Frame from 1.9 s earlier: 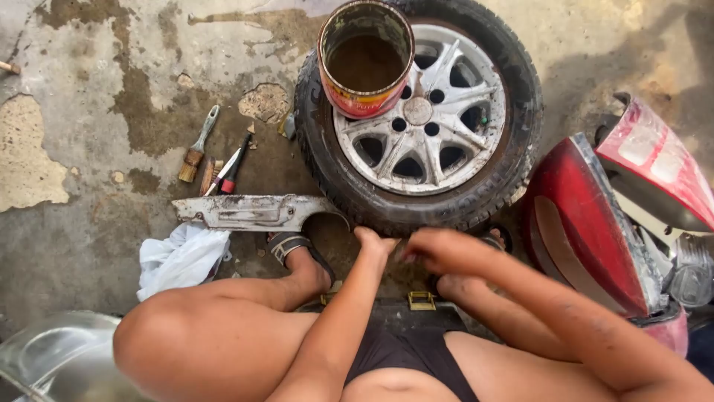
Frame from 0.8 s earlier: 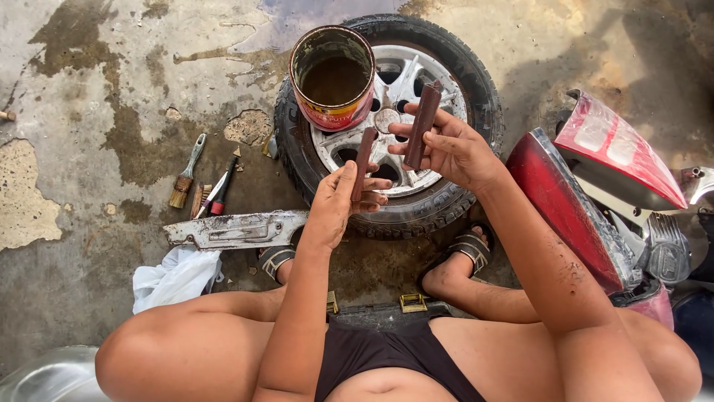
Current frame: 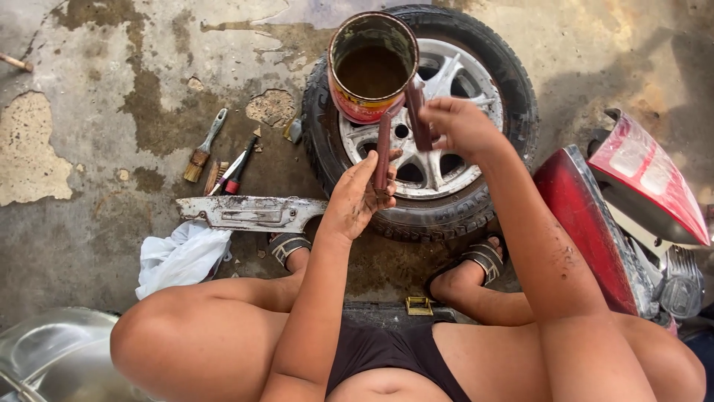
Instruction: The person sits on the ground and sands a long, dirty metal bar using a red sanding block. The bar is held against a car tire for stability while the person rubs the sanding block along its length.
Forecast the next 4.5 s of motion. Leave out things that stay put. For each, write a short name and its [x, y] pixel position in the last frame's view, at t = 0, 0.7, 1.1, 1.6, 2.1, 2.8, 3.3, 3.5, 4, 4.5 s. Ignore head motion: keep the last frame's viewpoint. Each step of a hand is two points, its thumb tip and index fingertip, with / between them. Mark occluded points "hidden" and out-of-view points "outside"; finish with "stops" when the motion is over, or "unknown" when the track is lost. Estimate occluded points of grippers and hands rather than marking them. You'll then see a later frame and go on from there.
long dirty white metal bar (chain guard): [266, 213] [266, 213] [264, 210] [269, 213] [274, 212] [252, 167] [379, 184] [393, 185] stops
red sanding block: [418, 116] [363, 106] hidden hidden hidden hidden [432, 134] [452, 150] [437, 155] [447, 152]
red sanding block: [383, 151] [384, 117] [384, 101] stops
left hand: [372, 153]/[397, 155] [312, 164]/[290, 160] [281, 204]/[257, 236] [273, 216]/[264, 234] [268, 218]/[265, 227] [231, 178]/[219, 191] [384, 198]/[361, 214] [417, 216]/[419, 225] [401, 209]/[395, 160] [400, 200]/[393, 160]
right hand: [421, 112]/[419, 109] [340, 84]/[359, 84] [378, 91]/[378, 78] [386, 80]/[376, 96] [374, 92]/[376, 94] [381, 107]/[384, 98] [436, 150]/[434, 144] [456, 163]/[458, 162] [414, 192]/[420, 165] [421, 183]/[430, 158]

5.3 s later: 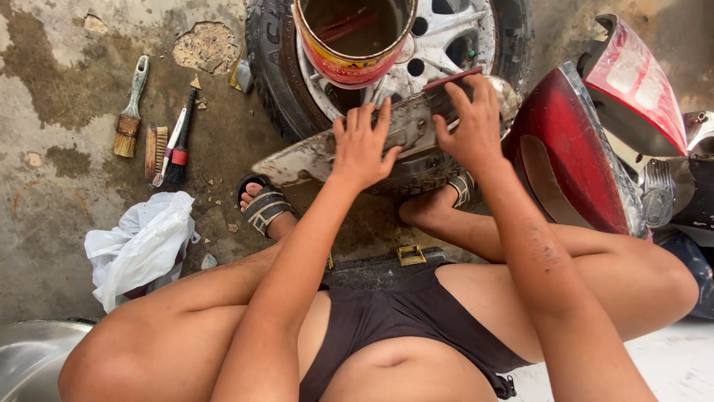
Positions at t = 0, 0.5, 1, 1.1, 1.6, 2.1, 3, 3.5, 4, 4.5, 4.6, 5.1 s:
long dirty white metal bar (chain guard): [393, 132] [412, 137] [409, 137] [408, 139] [407, 138] [405, 142] [407, 137] [406, 136] [412, 138] [410, 137] [412, 137] [403, 135]
red sanding block: [452, 80] [442, 91] [436, 100] [461, 81] [436, 86] [452, 76] [448, 86] [457, 80] [491, 65] [454, 81] [483, 68] [462, 83]
left hand: [399, 147]/[388, 98] [416, 163]/[397, 110] [410, 163]/[393, 105] [412, 165]/[384, 105] [413, 160]/[377, 102] [411, 161]/[373, 102] [412, 161]/[380, 102] [411, 160]/[379, 101] [409, 162]/[378, 102] [409, 161]/[384, 102] [409, 163]/[385, 107] [394, 134]/[382, 117]
right hand: [438, 118]/[448, 86] [425, 131]/[436, 89] [396, 158]/[426, 105] [430, 116]/[459, 77] [402, 140]/[426, 87] [411, 120]/[447, 76] [411, 139]/[440, 93] [411, 125]/[451, 78] [442, 100]/[478, 68] [422, 125]/[448, 80] [436, 107]/[470, 70] [421, 124]/[449, 88]

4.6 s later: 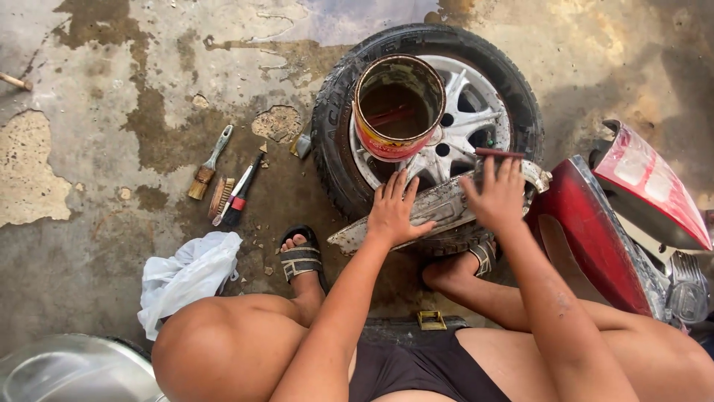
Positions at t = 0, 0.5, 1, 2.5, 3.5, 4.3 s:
long dirty white metal bar (chain guard): [437, 205] [430, 203] [424, 205] stops
red sanding block: [500, 155] [482, 165] [483, 156] [474, 161] [466, 163] [466, 162]
left hand: [434, 227]/[416, 179] [422, 201]/[412, 187] [412, 201]/[398, 177] stops
right hand: [459, 182]/[489, 156] [446, 195]/[471, 169] [452, 182]/[474, 160] [438, 192]/[462, 164] stops

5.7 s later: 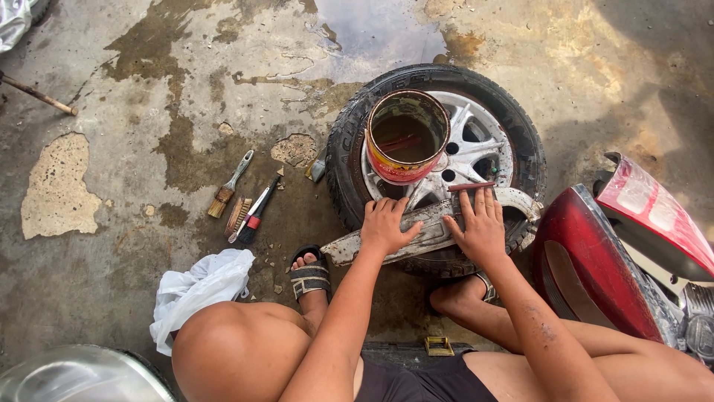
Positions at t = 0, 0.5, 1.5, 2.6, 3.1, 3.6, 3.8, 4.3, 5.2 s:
red sanding block: [471, 188] [485, 183] [468, 191] [465, 190] [475, 187] [491, 181] [478, 185] [474, 191] [473, 191]
right hand: [444, 219]/[462, 190] [455, 205]/[475, 185] [434, 228]/[457, 195] [434, 226]/[454, 195] [440, 215]/[462, 191] [461, 202]/[480, 184] [453, 210]/[466, 186] [441, 222]/[462, 193] [426, 223]/[464, 198]

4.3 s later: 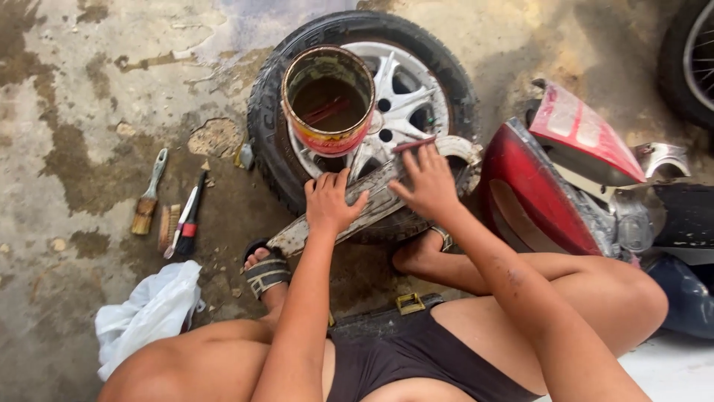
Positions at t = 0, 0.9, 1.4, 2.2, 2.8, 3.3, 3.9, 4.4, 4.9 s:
red sanding block: [414, 146] [413, 147] [438, 138] [444, 132] [441, 128] [432, 132] [450, 126] [421, 136] [411, 145]
right hand: [387, 186]/[403, 151] [373, 191]/[406, 155] [390, 173]/[425, 141] [409, 158]/[434, 133] [402, 165]/[428, 134] [404, 168]/[422, 137] [417, 156]/[439, 130] [398, 177]/[409, 139] [398, 191]/[398, 155]

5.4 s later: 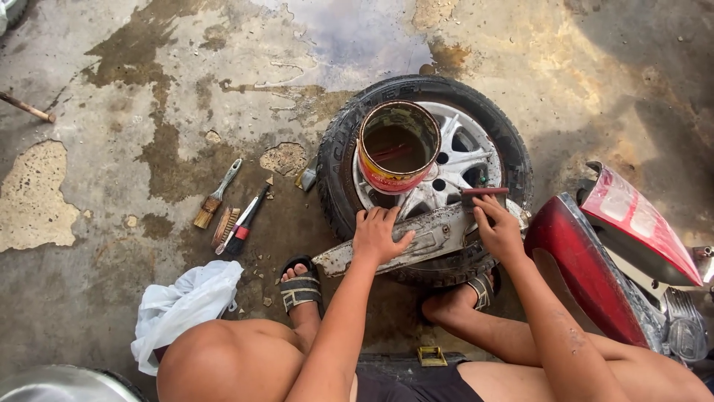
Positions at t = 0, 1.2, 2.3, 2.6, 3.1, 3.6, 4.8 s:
red sanding block: [484, 194] [515, 194] [387, 238] [366, 237] [361, 225] [372, 226] [355, 248]
left hand: [412, 229]/[397, 208] [412, 230]/[397, 210] [388, 216]/[382, 210] [367, 225]/[361, 229] [384, 240]/[384, 243] [394, 248]/[396, 238] [403, 290]/[383, 246]
right hand: [474, 209]/[473, 197] [487, 214]/[502, 193] [371, 273]/[367, 254] [375, 249]/[367, 241] [383, 243]/[371, 231] [395, 258]/[382, 223] [446, 208]/[444, 179]

